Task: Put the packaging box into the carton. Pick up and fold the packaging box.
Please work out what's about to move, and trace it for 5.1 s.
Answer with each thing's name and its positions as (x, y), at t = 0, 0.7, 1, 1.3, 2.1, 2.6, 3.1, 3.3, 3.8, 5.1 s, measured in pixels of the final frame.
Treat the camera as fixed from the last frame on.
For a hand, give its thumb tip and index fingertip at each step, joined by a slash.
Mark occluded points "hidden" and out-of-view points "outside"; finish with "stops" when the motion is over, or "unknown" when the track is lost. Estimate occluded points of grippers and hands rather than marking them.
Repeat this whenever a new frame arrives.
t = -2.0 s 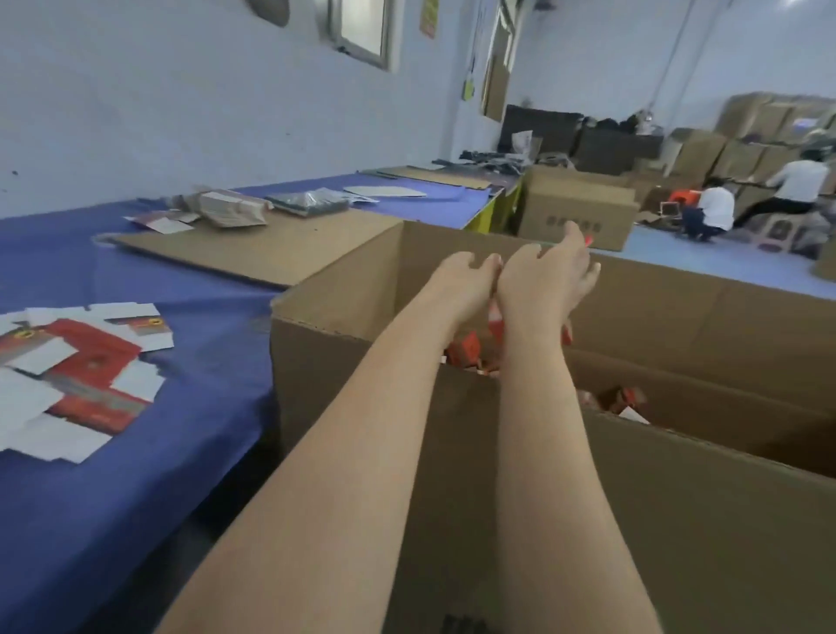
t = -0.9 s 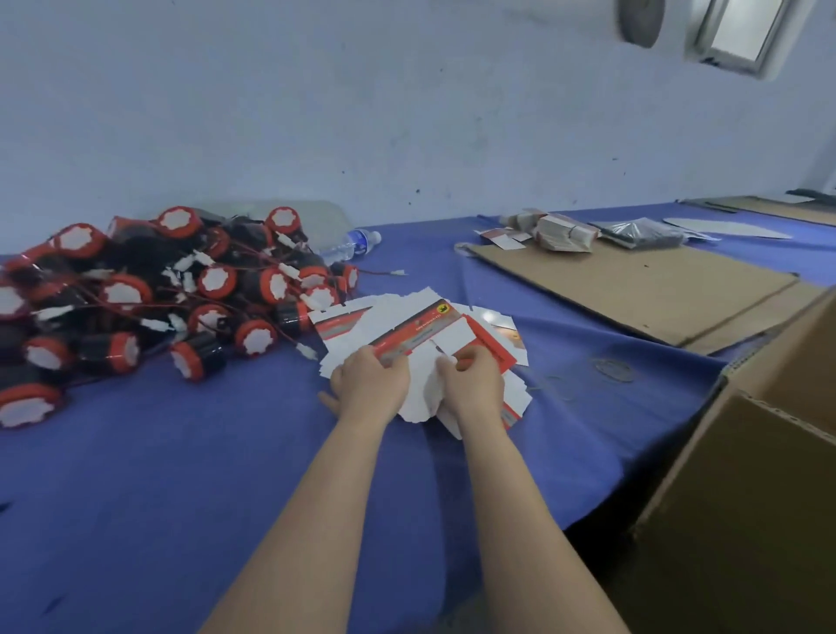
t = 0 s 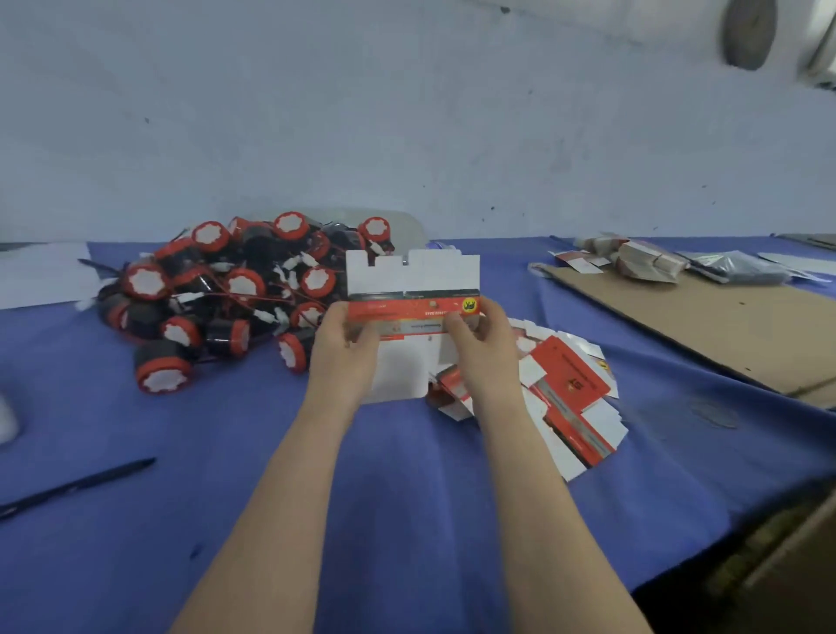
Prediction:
red and white packaging box: (411, 320) (231, 349) (246, 354) (242, 355) (272, 364) (287, 373) (283, 368) (292, 367) (274, 372) (291, 364)
left hand: (377, 316)/(380, 301) (217, 326)/(171, 325) (249, 339)/(153, 316) (227, 343)/(183, 333) (234, 334)/(258, 329) (262, 374)/(254, 321) (256, 362)/(253, 314) (268, 363)/(277, 310) (247, 353)/(253, 319) (289, 364)/(271, 336)
right hand: (448, 311)/(453, 296) (297, 346)/(307, 329) (285, 349)/(341, 301) (275, 357)/(307, 317) (308, 336)/(298, 300) (324, 368)/(319, 331) (311, 339)/(319, 322) (300, 365)/(309, 341) (295, 384)/(303, 347) (312, 353)/(321, 333)

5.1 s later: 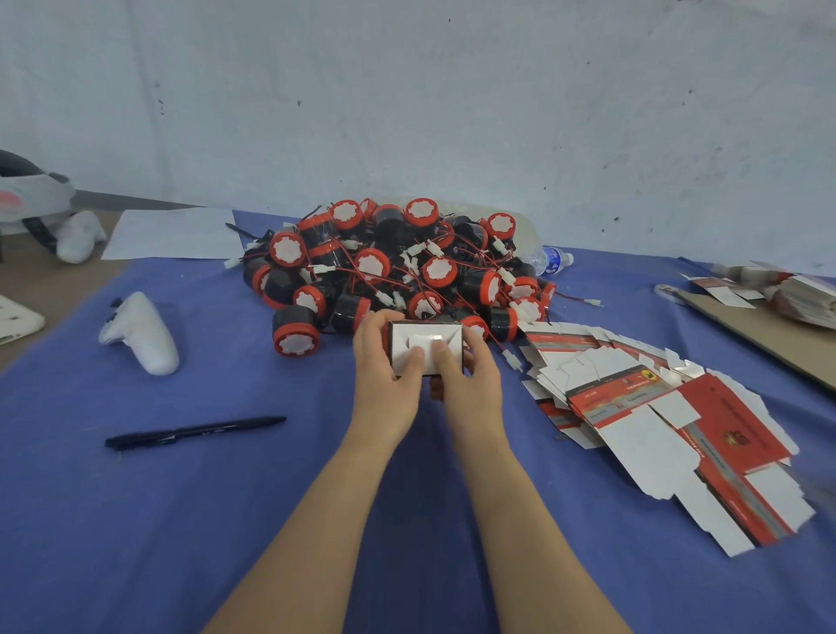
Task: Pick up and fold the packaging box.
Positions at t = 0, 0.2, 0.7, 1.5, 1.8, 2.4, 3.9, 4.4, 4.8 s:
red and white packaging box: (427, 349) (420, 354) (411, 334) (423, 316) (409, 331) (360, 345) (405, 358) (396, 330) (415, 335)
left hand: (417, 349)/(410, 317) (405, 358)/(403, 320) (386, 312)/(375, 282) (389, 312)/(416, 326) (356, 307)/(396, 320) (325, 326)/(370, 321) (358, 320)/(396, 323) (385, 318)/(384, 316) (399, 322)/(408, 314)
right hand: (439, 341)/(448, 322) (423, 359)/(440, 326) (451, 324)/(435, 314) (397, 331)/(417, 328) (353, 370)/(353, 355) (389, 355)/(395, 340) (446, 343)/(430, 335) (442, 332)/(422, 330) (505, 322)/(460, 314)

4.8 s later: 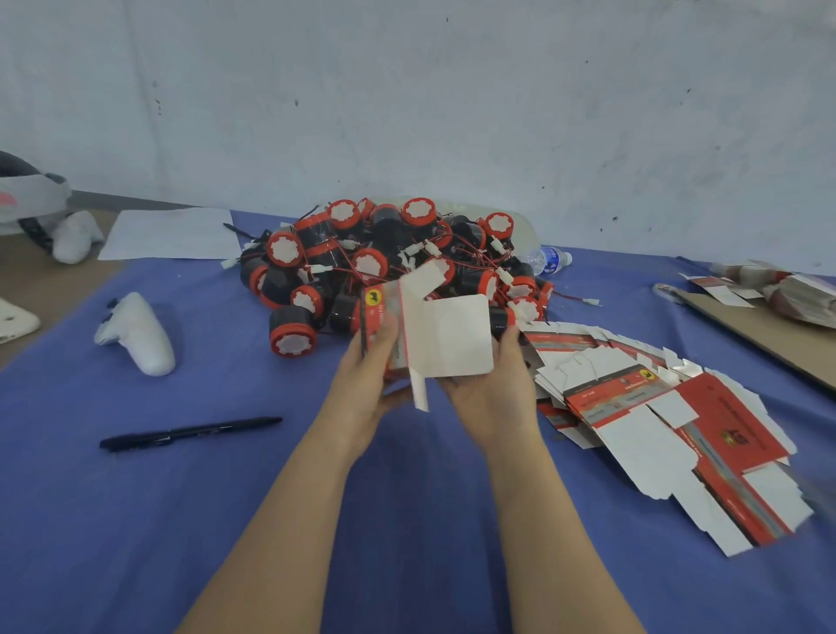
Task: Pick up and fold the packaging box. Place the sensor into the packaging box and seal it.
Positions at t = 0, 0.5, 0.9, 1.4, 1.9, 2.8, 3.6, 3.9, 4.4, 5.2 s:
red and white packaging box: (411, 335) (437, 344) (420, 341) (411, 382) (351, 346) (391, 358) (408, 366) (410, 366) (424, 384) (437, 391)
red and black wired sensor: hidden hidden hidden hidden (430, 336) (409, 336) (412, 363) (415, 363) (427, 362) (422, 390)
left hand: (395, 321)/(405, 314) (432, 333)/(451, 320) (434, 345)/(396, 296) (379, 333)/(376, 352) (306, 329)/(308, 330) (398, 339)/(399, 371) (396, 340)/(394, 359) (392, 336)/(393, 363) (410, 348)/(407, 373) (438, 381)/(425, 368)
right hand: (502, 322)/(457, 314) (454, 342)/(433, 345) (450, 334)/(432, 344) (455, 346)/(449, 342) (422, 331)/(434, 304) (411, 329)/(414, 374) (415, 337)/(421, 344) (413, 335)/(417, 350) (439, 321)/(436, 353) (487, 334)/(491, 326)

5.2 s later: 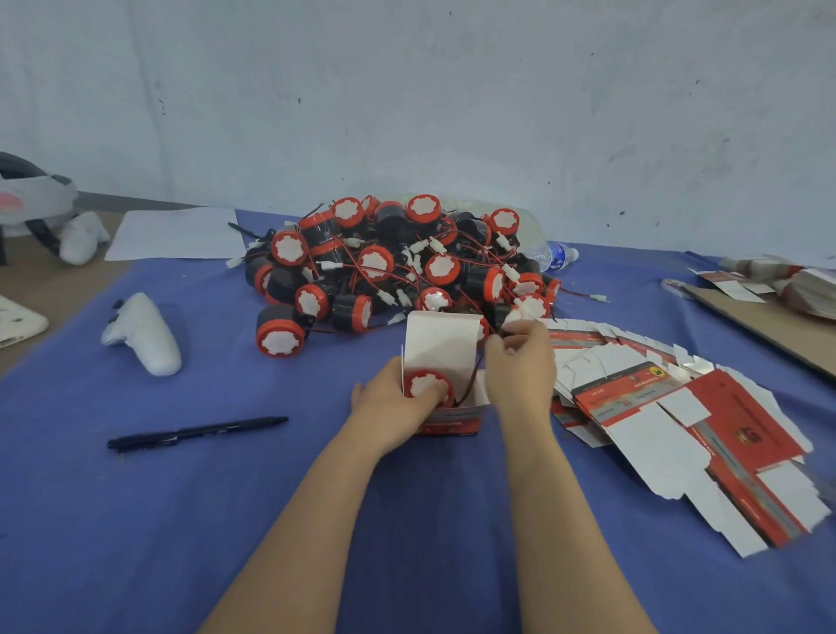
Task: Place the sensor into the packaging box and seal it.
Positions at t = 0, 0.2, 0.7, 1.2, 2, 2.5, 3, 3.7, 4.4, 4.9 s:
red and white packaging box: (444, 390) (451, 393) (436, 394) (408, 376) (411, 377) (409, 377) (410, 376) (422, 373) (426, 371) (436, 379)
red and black wired sensor: (428, 388) (435, 391) (418, 386) (393, 371) (400, 372) (399, 371) (404, 372) (414, 374) (425, 378) (429, 378)
left hand: (444, 379)/(431, 367) (447, 380)/(439, 359) (434, 370)/(405, 358) (398, 358)/(369, 349) (414, 360)/(372, 355) (424, 352)/(375, 353) (425, 360)/(377, 355) (435, 366)/(395, 350) (454, 367)/(402, 352) (465, 374)/(414, 347)
right hand: (494, 331)/(498, 324) (499, 317)/(529, 306) (505, 299)/(499, 299) (451, 347)/(435, 346) (452, 314)/(446, 319) (437, 337)/(427, 318) (434, 352)/(435, 351) (454, 344)/(453, 339) (436, 353)/(452, 392) (477, 343)/(465, 351)

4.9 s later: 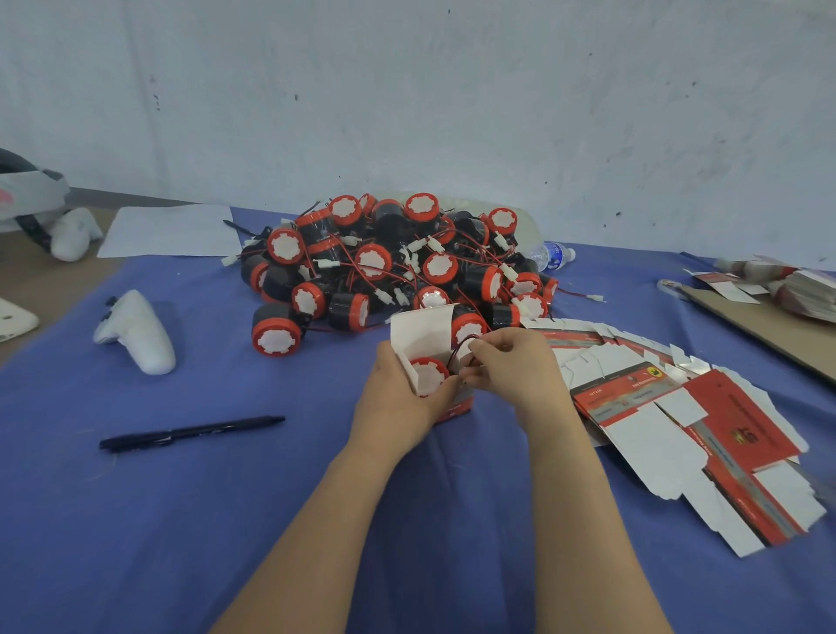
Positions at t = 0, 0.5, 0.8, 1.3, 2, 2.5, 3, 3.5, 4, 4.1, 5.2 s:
red and white packaging box: (434, 379) (428, 383) (433, 387) (442, 389) (441, 392) (442, 392) (447, 389) (434, 390) (433, 397) (427, 395) (428, 374)
left hand: (463, 374)/(412, 347) (455, 376)/(403, 355) (457, 359)/(408, 354) (449, 372)/(411, 353) (443, 375)/(412, 353) (446, 375)/(413, 357) (447, 374)/(386, 327) (409, 334)/(434, 333) (395, 373)/(415, 368) (380, 375)/(409, 364) (403, 354)/(379, 336)
right hand: (476, 343)/(464, 351) (463, 331)/(449, 331) (472, 339)/(471, 357) (458, 362)/(458, 378) (450, 363)/(454, 374) (468, 381)/(467, 370) (497, 340)/(500, 374) (457, 365)/(452, 348) (428, 393)/(415, 360) (422, 394)/(412, 354) (443, 358)/(435, 360)

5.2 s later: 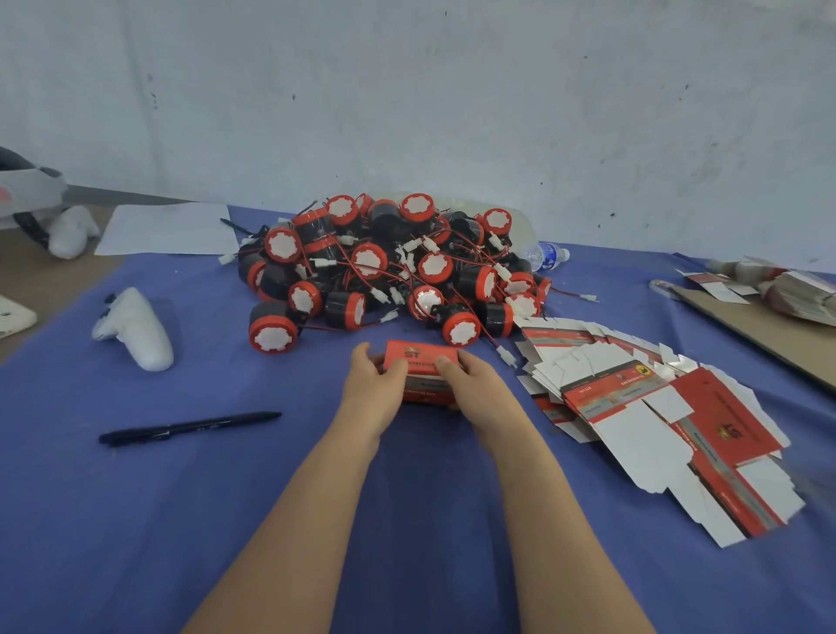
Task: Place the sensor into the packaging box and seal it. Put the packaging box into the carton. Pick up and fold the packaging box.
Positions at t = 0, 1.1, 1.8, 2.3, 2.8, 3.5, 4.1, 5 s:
red and white packaging box: (626, 410) (626, 410) (614, 400) (598, 386) (609, 399) (603, 389) (542, 295) (412, 331)

